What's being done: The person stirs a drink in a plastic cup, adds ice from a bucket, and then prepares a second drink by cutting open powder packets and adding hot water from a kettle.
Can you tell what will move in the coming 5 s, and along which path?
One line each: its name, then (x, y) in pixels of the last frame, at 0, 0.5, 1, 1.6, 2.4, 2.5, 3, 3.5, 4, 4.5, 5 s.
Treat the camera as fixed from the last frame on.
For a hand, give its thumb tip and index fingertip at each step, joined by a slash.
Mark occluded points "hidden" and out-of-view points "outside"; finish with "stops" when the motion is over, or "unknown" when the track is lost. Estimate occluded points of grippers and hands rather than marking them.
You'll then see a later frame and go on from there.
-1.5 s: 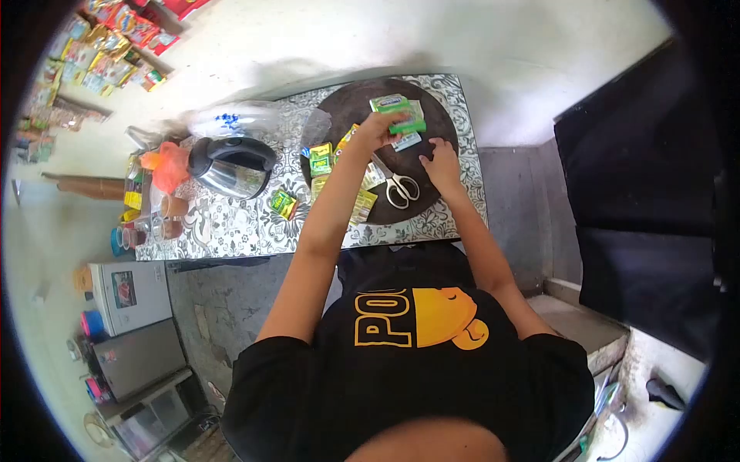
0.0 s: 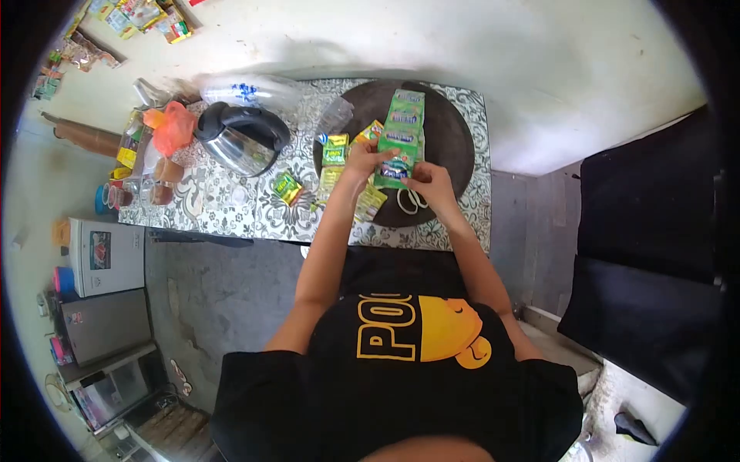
white-handled scissors: (409, 196) (404, 183) (437, 198) (421, 179) (418, 166) (419, 168) (421, 180) (431, 178) (416, 183) (423, 172) (424, 173)
strip of green drink sachets: (402, 133) (383, 115) (389, 122) (401, 131) (403, 131) (403, 132) (409, 137) (416, 131) (414, 136) stops
single green drink sachet: hidden hidden hidden hidden hidden hidden hidden (384, 161) (385, 175) (368, 186) (342, 171)
left hand: (397, 149)/(398, 145) (365, 143)/(364, 123) (368, 161)/(368, 133) (380, 166)/(375, 122) (379, 159)/(361, 116) (382, 160)/(363, 117) (395, 174)/(382, 131) (390, 153)/(387, 142) (394, 164)/(392, 153) (373, 172)/(370, 162) (336, 164)/(336, 156)
right hand: (403, 182)/(407, 178) (413, 202)/(421, 189) (436, 215)/(436, 205) (423, 199)/(420, 188) (420, 175)/(425, 177) (419, 179)/(428, 180) (426, 193)/(424, 192) (428, 195)/(433, 187) (418, 205)/(415, 201) (428, 188)/(434, 187) (370, 209)/(380, 189)

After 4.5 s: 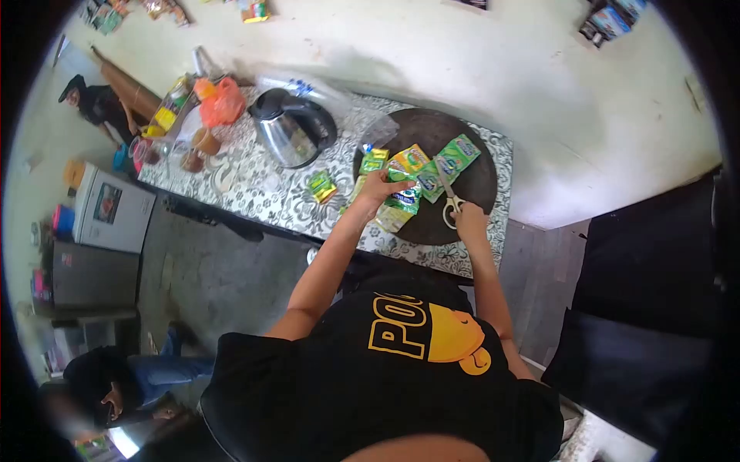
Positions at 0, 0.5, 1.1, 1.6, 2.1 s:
single green drink sachet: (404, 198) (380, 181) (371, 188) stops
pale yellow powder sachet: (392, 217) (392, 217) (402, 223) (374, 181) (261, 153)
left hand: (412, 185)/(410, 177) (376, 173)/(377, 166) (337, 186)/(342, 168) (281, 192)/(288, 188) (237, 158)/(242, 151)
right hand: (452, 214)/(458, 213) (396, 222)/(409, 205) (403, 227)/(415, 224) (371, 182)/(373, 179) (262, 155)/(267, 147)

